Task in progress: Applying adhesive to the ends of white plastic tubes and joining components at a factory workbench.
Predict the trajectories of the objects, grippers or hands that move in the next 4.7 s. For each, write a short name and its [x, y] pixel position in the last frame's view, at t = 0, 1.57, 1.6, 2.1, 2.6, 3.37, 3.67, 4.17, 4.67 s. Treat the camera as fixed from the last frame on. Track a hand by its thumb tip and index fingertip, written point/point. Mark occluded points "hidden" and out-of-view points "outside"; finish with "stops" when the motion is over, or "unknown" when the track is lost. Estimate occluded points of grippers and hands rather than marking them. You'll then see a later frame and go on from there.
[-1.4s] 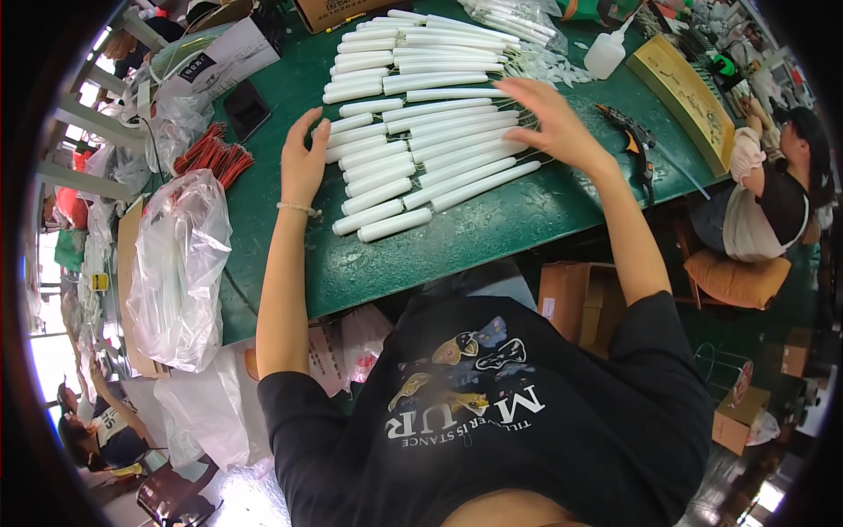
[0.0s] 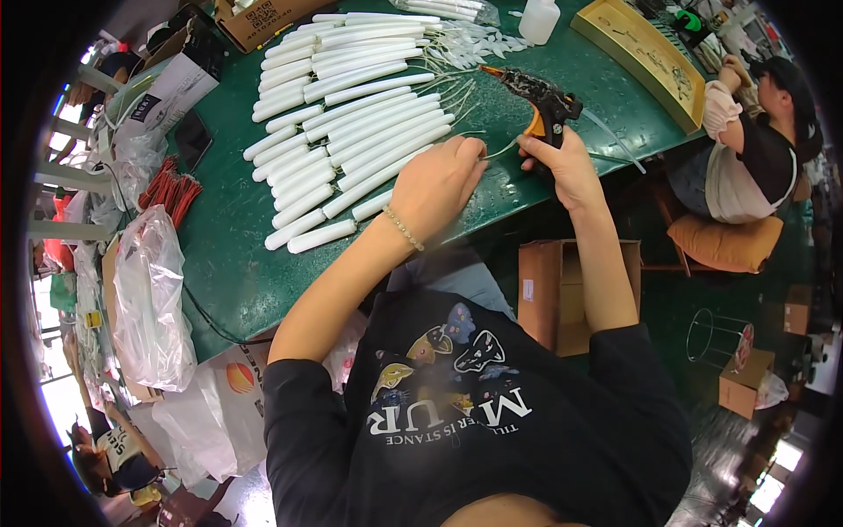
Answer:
black and orange hot glue gun: [544, 100] [563, 132] [559, 130] [538, 122] [564, 174] [552, 172] [554, 171] [563, 159] [607, 103]
left hand: [482, 164]/[477, 154] [478, 156]/[472, 160] [480, 159]/[474, 164] [486, 166]/[479, 165] [473, 154]/[465, 150] [469, 154]/[464, 150] [470, 153]/[465, 151] [468, 150]/[463, 149] [473, 156]/[465, 154]
right hand: [520, 134]/[524, 126] [539, 168]/[547, 147] [534, 166]/[542, 145] [517, 155]/[523, 134] [555, 190]/[553, 188] [546, 184]/[547, 182] [547, 184]/[547, 184] [560, 168]/[558, 170] [612, 100]/[639, 126]

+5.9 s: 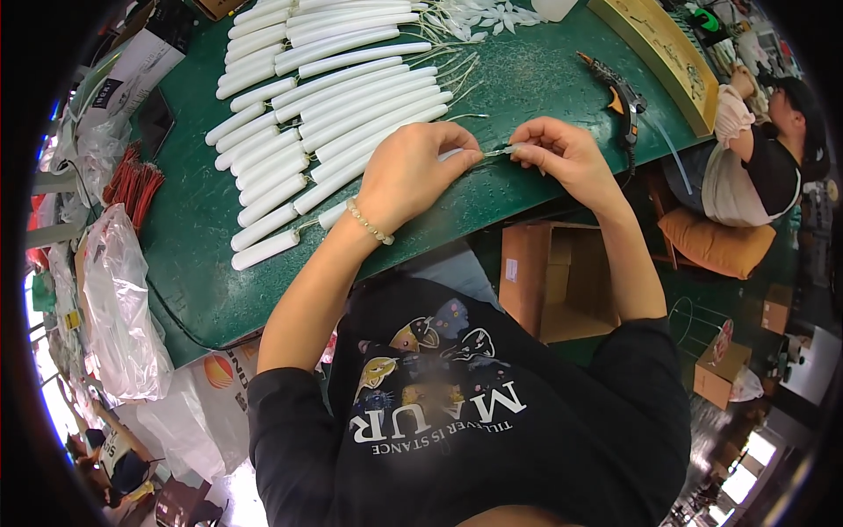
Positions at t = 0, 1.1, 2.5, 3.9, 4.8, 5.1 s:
black and orange hot glue gun: [622, 96] [622, 96] [622, 96] [619, 92] [542, 64] [544, 64]
long white plastic candle tube: [389, 182] [382, 183] [402, 193] [418, 206] stops
long white plastic candle tube: [349, 171] [349, 171] [349, 171] [354, 168] [400, 162] [402, 162]
translucent flame-shaped tip: [512, 149] [494, 152] [486, 162] [491, 176] stops
left hand: [472, 155]/[463, 151] [475, 156]/[474, 150] [469, 169]/[462, 158] [405, 144]/[406, 130] [469, 129]/[473, 109] [471, 130]/[480, 115]
right hand: [518, 150]/[511, 142] [507, 154]/[501, 149] [491, 154]/[487, 151] [611, 121]/[638, 124] [506, 114]/[513, 98] [506, 116]/[517, 99]

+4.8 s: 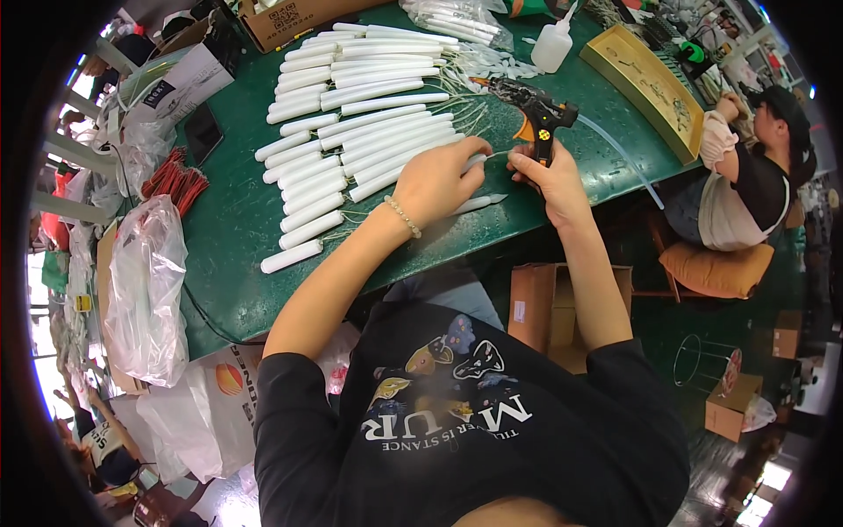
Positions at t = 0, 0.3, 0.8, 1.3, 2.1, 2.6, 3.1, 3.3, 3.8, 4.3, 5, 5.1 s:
black and orange hot glue gun: [537, 109] [538, 109] [544, 113] [573, 157] [542, 176] [544, 175] [542, 175] [552, 166] [600, 137] stops
long white plastic candle tube: [424, 186] [426, 186] [415, 187] [408, 190] [404, 193] [405, 191] [405, 192] [405, 191] [401, 196] stops
translucent flame-shaped tip: hidden hidden hidden hidden hidden hidden hidden hidden hidden [507, 89] [508, 166] [510, 165]
left hand: [480, 165]/[483, 149] [481, 166]/[488, 154] [480, 159]/[476, 158] [469, 158]/[464, 162] [472, 159]/[467, 162] [471, 159]/[466, 162] [470, 159]/[466, 164] [470, 159]/[466, 166] [467, 167]/[464, 167] [469, 171]/[465, 171] stops
right hand: [510, 153]/[516, 140] [509, 154]/[519, 141] [516, 152]/[520, 133] [568, 182]/[560, 165] [534, 186]/[536, 189] [535, 185]/[536, 189] [533, 184]/[536, 189] [543, 170]/[545, 180] [615, 140]/[631, 149] [514, 89]/[516, 83] [511, 172]/[507, 164] [512, 170]/[508, 163]

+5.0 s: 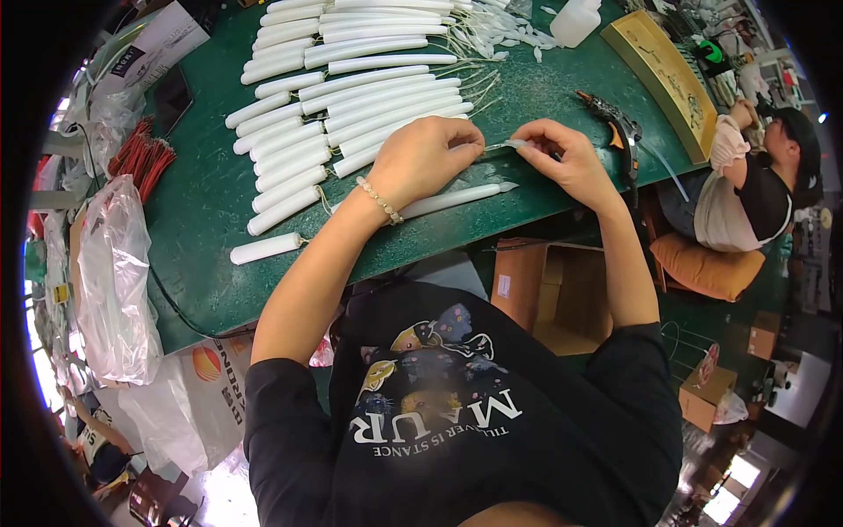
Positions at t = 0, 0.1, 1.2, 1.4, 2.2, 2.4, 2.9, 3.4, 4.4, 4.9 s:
black and orange hot glue gun: [619, 126] [619, 126] [619, 126] [619, 126] [619, 126] [619, 126] [619, 126] [619, 126] [571, 80] [548, 70]
long white plastic candle tube: [398, 175] [397, 175] [396, 178] [397, 181] [430, 174] [429, 171] [426, 171] [410, 186] [455, 182] [455, 182]
long white plastic candle tube: [385, 146] [385, 146] [385, 146] [385, 146] [385, 146] [385, 146] [385, 146] [385, 146] [411, 140] [431, 146]
translucent flame-shaped tip: [516, 144] [519, 143] [496, 151] [494, 148] [499, 154] [499, 155] [494, 155] [487, 144] [489, 151] [489, 151]
left hand: [474, 147]/[470, 147] [474, 147]/[470, 147] [477, 152]/[475, 146] [475, 151]/[471, 144] [474, 164]/[470, 153] [477, 162]/[471, 152] [473, 162]/[469, 153] [465, 159]/[458, 148] [470, 119]/[469, 111] [489, 122]/[485, 109]
right hand: [519, 150]/[515, 141] [521, 149]/[517, 140] [500, 154]/[495, 148] [499, 150]/[494, 144] [503, 154]/[498, 153] [500, 156]/[495, 153] [499, 158]/[507, 153] [552, 129]/[555, 119] [539, 115]/[538, 98] [512, 107]/[519, 95]

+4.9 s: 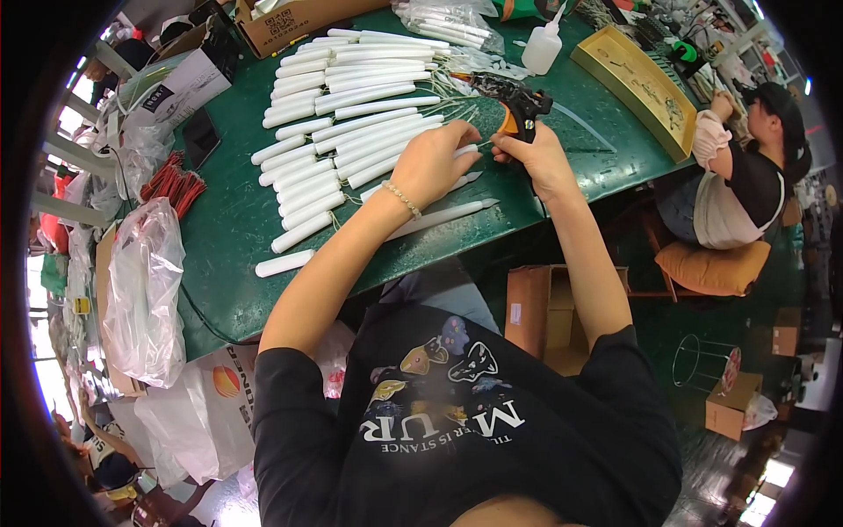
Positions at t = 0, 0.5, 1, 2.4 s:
black and orange hot glue gun: [515, 97] [519, 106] [548, 157] [534, 159]
long white plastic candle tube: [419, 171] [404, 178] [398, 186] [397, 188]
left hand: [474, 151]/[470, 140] [468, 150]/[461, 147] [458, 153]/[452, 150] [459, 152]/[452, 151]
right hand: [493, 136]/[499, 125] [508, 138]/[506, 119] [539, 171]/[532, 172] [525, 168]/[528, 176]

